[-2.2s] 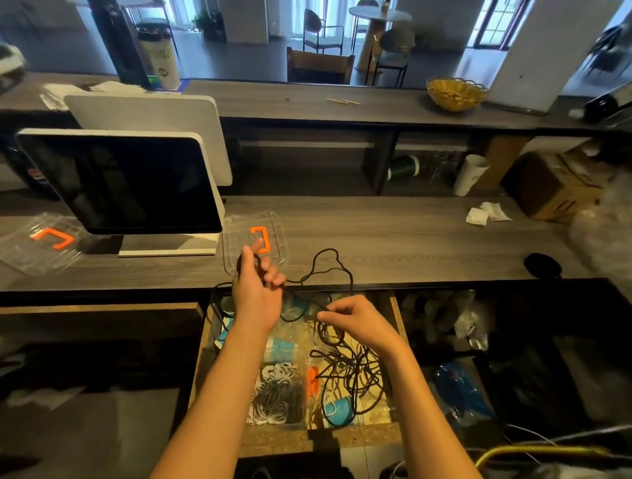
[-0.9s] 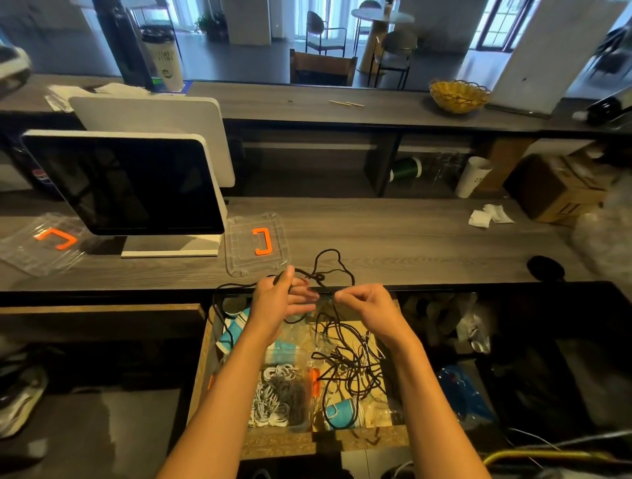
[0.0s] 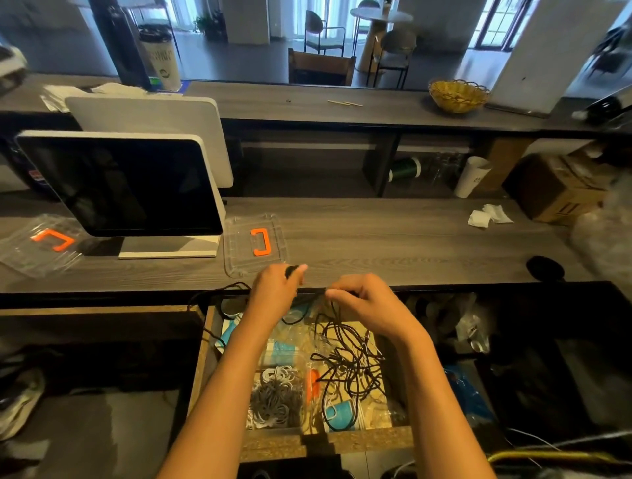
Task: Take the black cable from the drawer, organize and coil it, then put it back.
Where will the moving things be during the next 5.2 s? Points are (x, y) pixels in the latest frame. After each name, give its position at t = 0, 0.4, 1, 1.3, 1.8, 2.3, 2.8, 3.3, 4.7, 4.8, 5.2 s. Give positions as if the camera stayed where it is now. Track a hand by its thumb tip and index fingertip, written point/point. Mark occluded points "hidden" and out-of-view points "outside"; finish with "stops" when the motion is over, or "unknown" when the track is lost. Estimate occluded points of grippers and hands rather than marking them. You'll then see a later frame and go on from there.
black cable: (308, 293) (324, 301) (280, 281) (301, 294) (333, 308) (284, 288) (322, 301) (343, 302) (335, 307) (339, 316) (309, 295)
left hand: (304, 262)/(302, 286) (348, 310)/(327, 324) (259, 258)/(277, 255) (296, 255)/(303, 275) (361, 313)/(344, 335) (273, 261)/(294, 265) (309, 256)/(310, 277) (371, 306)/(360, 325) (338, 272)/(338, 305) (356, 288)/(351, 320) (313, 265)/(327, 279)
right hand: (325, 292)/(318, 301) (327, 282)/(327, 290) (342, 295)/(338, 306) (341, 310)/(335, 319) (338, 296)/(340, 298) (354, 288)/(349, 301) (367, 281)/(364, 283) (352, 269)/(350, 274) (349, 267)/(345, 268) (350, 269)/(347, 269) (344, 274)/(345, 288)

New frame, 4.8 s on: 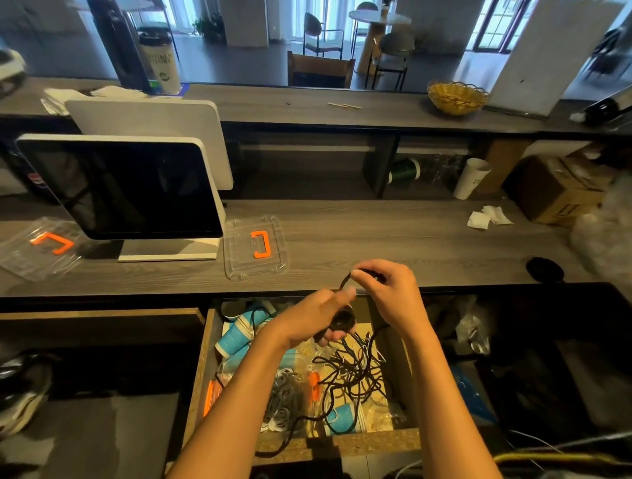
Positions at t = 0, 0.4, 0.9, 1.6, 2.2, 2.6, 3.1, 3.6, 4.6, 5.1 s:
black cable: (341, 319) (310, 298) (284, 283) (339, 329) (304, 308) (287, 287) (312, 303) (317, 316) (317, 310) (311, 330)
left hand: (357, 291)/(352, 324) (314, 268)/(328, 282) (268, 246)/(285, 256) (361, 295)/(355, 330) (313, 278)/(324, 299) (265, 261)/(286, 260) (314, 272)/(302, 296) (337, 283)/(339, 302) (320, 269)/(317, 305) (344, 305)/(342, 326)
right hand: (351, 272)/(348, 272) (345, 277)/(346, 291) (350, 298)/(347, 299) (344, 290)/(337, 295) (355, 306)/(356, 319) (339, 308)/(336, 314) (354, 291)/(343, 288) (359, 274)/(360, 281) (338, 296)/(331, 305) (352, 285)/(348, 286)

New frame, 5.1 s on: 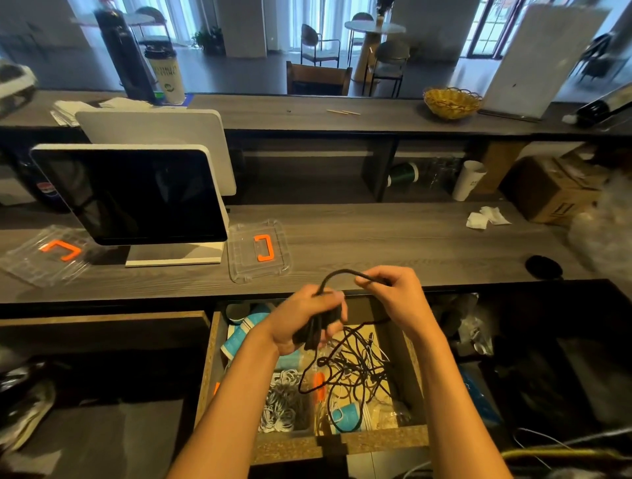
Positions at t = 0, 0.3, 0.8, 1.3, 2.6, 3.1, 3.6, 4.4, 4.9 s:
black cable: (317, 324) (302, 296) (293, 291) (337, 330) (320, 307) (324, 314) (323, 304) (305, 284) (320, 297)
left hand: (348, 299)/(347, 319) (291, 259)/(312, 268) (285, 252)/(294, 273) (368, 308)/(361, 328) (311, 276)/(327, 301) (321, 289)/(325, 301) (326, 278)/(326, 313) (254, 256)/(270, 255) (302, 263)/(306, 291)
right hand: (356, 281)/(352, 282) (354, 281)/(350, 296) (352, 298)/(344, 302) (347, 285)/(344, 292) (361, 272)/(355, 281) (313, 289)/(314, 284) (376, 265)/(373, 262) (342, 315)/(334, 312) (349, 284)/(342, 294)

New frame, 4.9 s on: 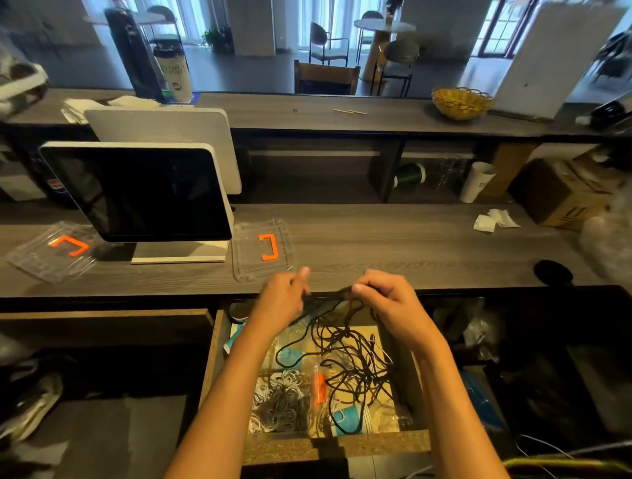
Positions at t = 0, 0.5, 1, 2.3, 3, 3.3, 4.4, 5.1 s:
black cable: (322, 299) (309, 270) (304, 312) (321, 310) (294, 291) (257, 284) (290, 291) (331, 317)
left hand: (305, 265)/(308, 293) (302, 262)/(307, 284) (257, 247)/(275, 262) (313, 265)/(317, 297) (285, 270)/(301, 280) (236, 257)/(253, 257) (277, 267)/(295, 265) (330, 279)/(340, 316)
right hand: (351, 287)/(344, 296) (348, 278)/(348, 289) (351, 307)/(345, 314) (341, 288)/(332, 299) (346, 290)/(345, 303) (351, 300)/(348, 310) (342, 287)/(338, 300) (343, 278)/(338, 284)

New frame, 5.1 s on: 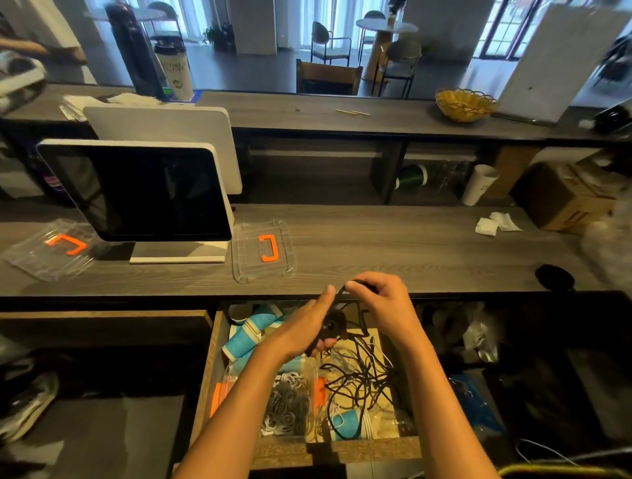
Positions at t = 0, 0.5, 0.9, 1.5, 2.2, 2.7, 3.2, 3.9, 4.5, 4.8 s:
black cable: (333, 323) (306, 297) (263, 289) (348, 329) (269, 292) (343, 338) (299, 305) (317, 333) (303, 314) (276, 296)
left hand: (332, 284)/(342, 321) (307, 273)/(318, 287) (242, 263)/(259, 262) (365, 304)/(369, 338) (251, 267)/(265, 262) (371, 315)/(358, 345) (296, 274)/(317, 284) (334, 284)/(326, 321) (326, 293)/(330, 318) (279, 264)/(296, 279)
right hand: (346, 283)/(341, 289) (354, 288)/(350, 294) (344, 315)/(343, 320) (352, 282)/(350, 279) (350, 304)/(349, 312) (347, 289)/(341, 294) (346, 297)/(343, 304) (327, 316)/(319, 316) (355, 298)/(334, 303) (367, 284)/(352, 297)

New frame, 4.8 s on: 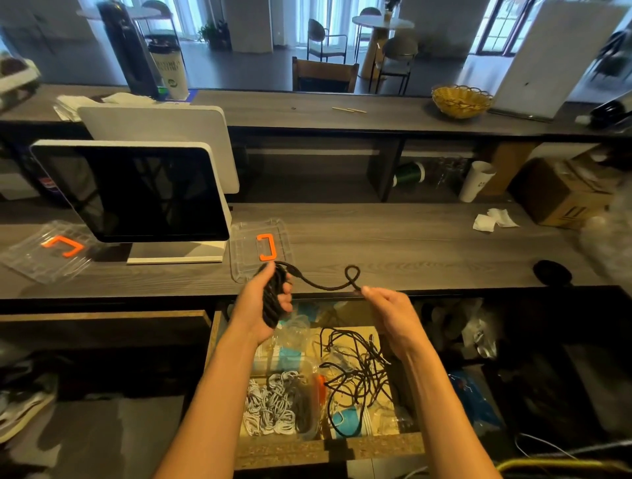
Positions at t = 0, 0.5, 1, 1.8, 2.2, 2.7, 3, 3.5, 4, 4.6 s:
black cable: (274, 295) (304, 298) (304, 315) (264, 290) (320, 322) (320, 334) (311, 311) (279, 290) (290, 307) (313, 313)
left hand: (277, 263)/(293, 278) (311, 269)/(327, 286) (326, 290)/(337, 318) (251, 263)/(265, 273) (330, 295)/(311, 324) (344, 322)/(344, 335) (312, 285)/(324, 294) (264, 263)/(281, 263) (303, 273)/(293, 295) (339, 288)/(340, 306)
right hand: (365, 282)/(350, 295) (341, 278)/(334, 255) (355, 274)/(343, 267) (337, 352)/(329, 344) (350, 311)/(341, 311) (350, 299)/(352, 293) (350, 286)/(341, 307) (327, 302)/(324, 324) (323, 320)/(321, 328) (350, 285)/(346, 290)

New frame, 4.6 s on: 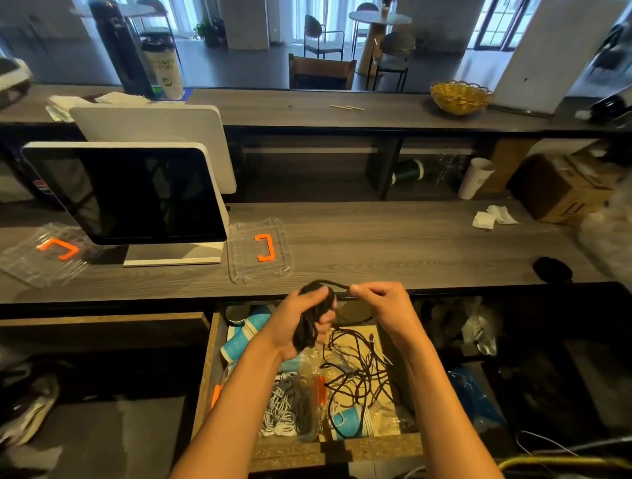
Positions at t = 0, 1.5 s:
black cable: (312, 316) (321, 330)
left hand: (338, 291)/(339, 308) (352, 313)/(347, 322)

